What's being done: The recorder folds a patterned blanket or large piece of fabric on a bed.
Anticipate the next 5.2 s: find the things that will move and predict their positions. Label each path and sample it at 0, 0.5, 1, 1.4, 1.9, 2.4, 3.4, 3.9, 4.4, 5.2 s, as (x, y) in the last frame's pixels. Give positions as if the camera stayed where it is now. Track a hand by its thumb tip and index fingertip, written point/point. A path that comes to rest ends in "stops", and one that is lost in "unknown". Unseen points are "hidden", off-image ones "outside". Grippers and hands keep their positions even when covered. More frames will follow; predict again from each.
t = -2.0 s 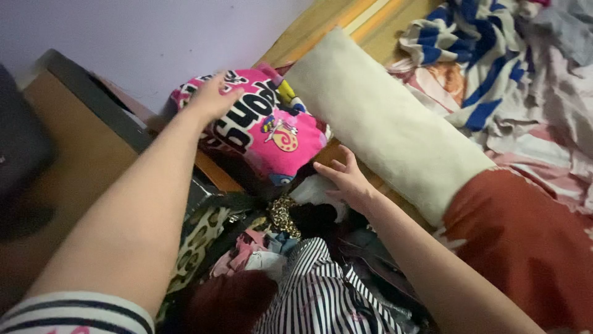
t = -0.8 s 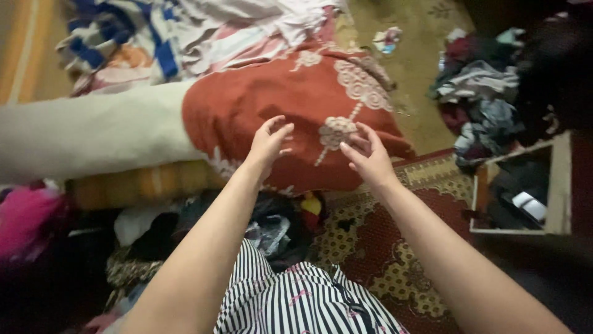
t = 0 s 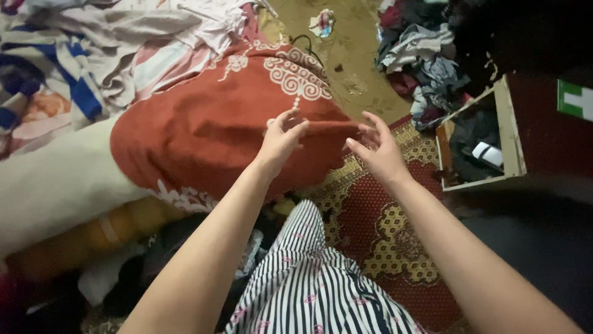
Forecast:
rust-red blanket with white pattern: (232, 125) (232, 125) (232, 125) (232, 125) (232, 125) (232, 125) (223, 131) (221, 87) (266, 13) (285, 43)
left hand: (306, 123)/(298, 111) (375, 43)/(363, 36) (392, 4)/(377, 4) outside outside (279, 6)/(265, 8) (252, 78)/(237, 95) (234, 30)/(235, 40) outside (305, 22)/(264, 22)
right hand: (349, 142)/(365, 112) (407, 48)/(417, 20) outside outside outside outside (226, 35)/(206, 39) (251, 9)/(218, 7) outside outside

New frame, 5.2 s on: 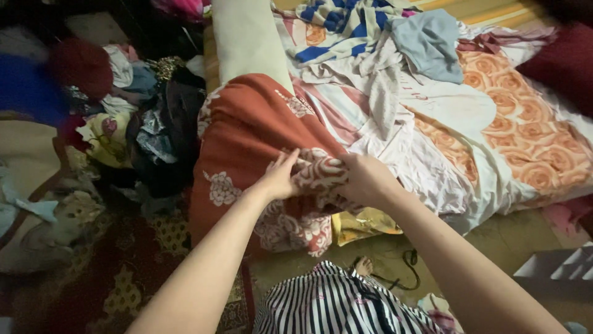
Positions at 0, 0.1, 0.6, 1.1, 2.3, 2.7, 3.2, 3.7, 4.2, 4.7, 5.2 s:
rust-red blanket with white pattern: (269, 158) (268, 157) (272, 167) (349, 169) (417, 121) (437, 79) outside (472, 30) (447, 95) (451, 75) (458, 75)
left hand: (305, 192)/(297, 145) (310, 208)/(293, 146) (327, 152)/(321, 150) (496, 90)/(503, 74) (387, 137)/(377, 128) (437, 18)/(428, 8) outside outside (424, 59)/(412, 45) (484, 90)/(472, 84) (497, 34)/(500, 44)
right hand: (337, 189)/(337, 166) (335, 190)/(332, 163) (366, 187)/(378, 131) (470, 172)/(456, 146) (552, 10)/outside outside outside outside (520, 38)/(521, 48) (531, 32)/(521, 30) (525, 61)/(500, 62)

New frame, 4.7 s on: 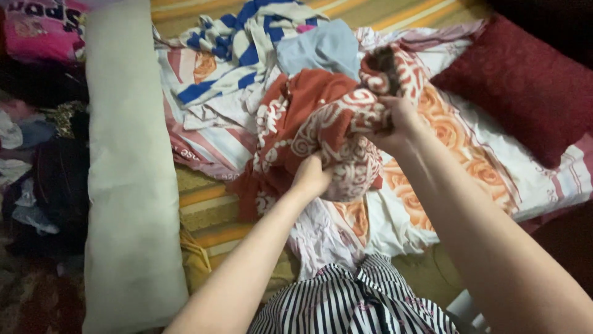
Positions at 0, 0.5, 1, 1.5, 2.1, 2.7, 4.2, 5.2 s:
rust-red blanket with white pattern: (320, 135) (317, 143) (326, 155) (329, 156) (323, 142) (316, 149) (314, 141) (309, 133)
left hand: (337, 167)/(331, 153) (319, 115)/(327, 126) (324, 124)/(315, 99) (340, 133)/(339, 115) (250, 71)/(254, 64) (232, 107)/(218, 90) (276, 122)/(255, 99) (232, 63)/(232, 47)
right hand: (377, 98)/(364, 96) (336, 161)/(333, 145) (347, 141)/(342, 128) (364, 114)/(355, 116) (397, 128)/(404, 104) (406, 107)/(396, 101) (367, 89)/(367, 83) (340, 127)/(332, 126)

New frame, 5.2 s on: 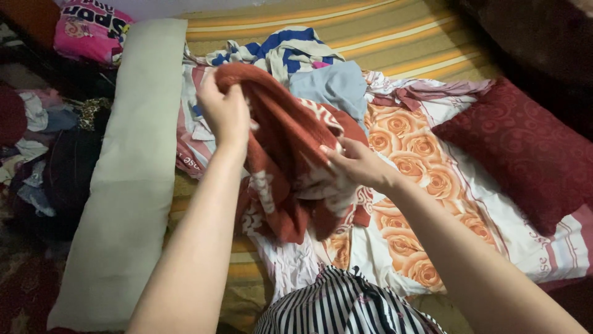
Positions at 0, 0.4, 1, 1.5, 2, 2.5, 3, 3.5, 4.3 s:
rust-red blanket with white pattern: (296, 153) (284, 158) (313, 170) (322, 158) (322, 168) (325, 161) (338, 164) (349, 164) (328, 170)
left hand: (233, 84)/(235, 70) (178, 93)/(166, 80) (324, 132)/(322, 122) (313, 184)/(312, 180) (324, 142)/(310, 117) (306, 200)/(297, 197) (357, 216)/(364, 219) (351, 113)/(358, 111) (359, 119)/(371, 125)
right hand: (325, 152)/(321, 150) (352, 168)/(357, 160) (301, 166)/(307, 155) (355, 80)/(343, 89) (328, 102)/(322, 116) (364, 76)/(357, 85) (384, 84)/(370, 99) (362, 188)/(377, 165) (374, 162)/(377, 147)

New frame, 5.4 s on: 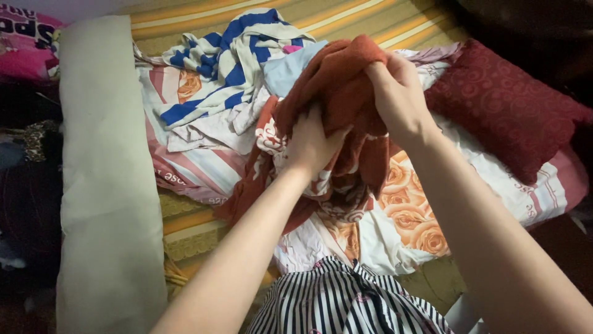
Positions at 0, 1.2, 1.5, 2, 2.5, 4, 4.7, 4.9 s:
rust-red blanket with white pattern: (320, 139) (316, 163) (320, 164) (308, 164) (315, 163) (314, 163) (308, 161) (307, 161)
left hand: (350, 128)/(319, 103) (294, 82)/(279, 89) (352, 146)/(321, 107) (207, 73)/(220, 87) (291, 95)/(295, 98) (278, 133)/(287, 128) (324, 143)/(314, 154) (352, 149)/(349, 144)
right hand: (373, 58)/(355, 60) (325, 100)/(349, 111) (340, 89)/(349, 104) (416, 86)/(409, 66) (332, 114)/(334, 95) (344, 122)/(345, 107) (347, 156)/(327, 137) (362, 136)/(355, 124)

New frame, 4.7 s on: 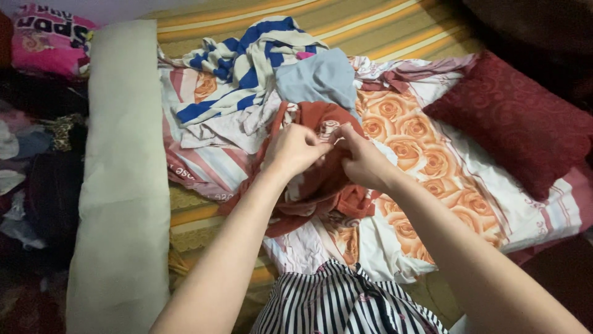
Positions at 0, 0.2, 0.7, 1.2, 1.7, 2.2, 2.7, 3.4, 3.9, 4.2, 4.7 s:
rust-red blanket with white pattern: (310, 167) (309, 166) (334, 174) (326, 180) (317, 182) (311, 184) (325, 189) (358, 230) (345, 229) (334, 238) (330, 209)
left hand: (327, 150)/(317, 161) (352, 156)/(350, 152) (327, 219)/(327, 184) (255, 237)/(253, 234) (247, 232)/(227, 215) (328, 159)/(327, 152) (340, 215)/(334, 204) (350, 237)/(372, 227) (167, 210)/(148, 187) (90, 221)/(61, 199) (141, 157)/(130, 143)
right hand: (348, 163)/(330, 144) (363, 144)/(357, 133) (477, 124)/(466, 132) (481, 141)/(471, 142) (403, 205)/(409, 194) (343, 180)/(346, 126) (365, 206)/(364, 186) (391, 244)/(378, 229) (413, 228)/(422, 216) (401, 263)/(419, 251) (442, 196)/(453, 190)

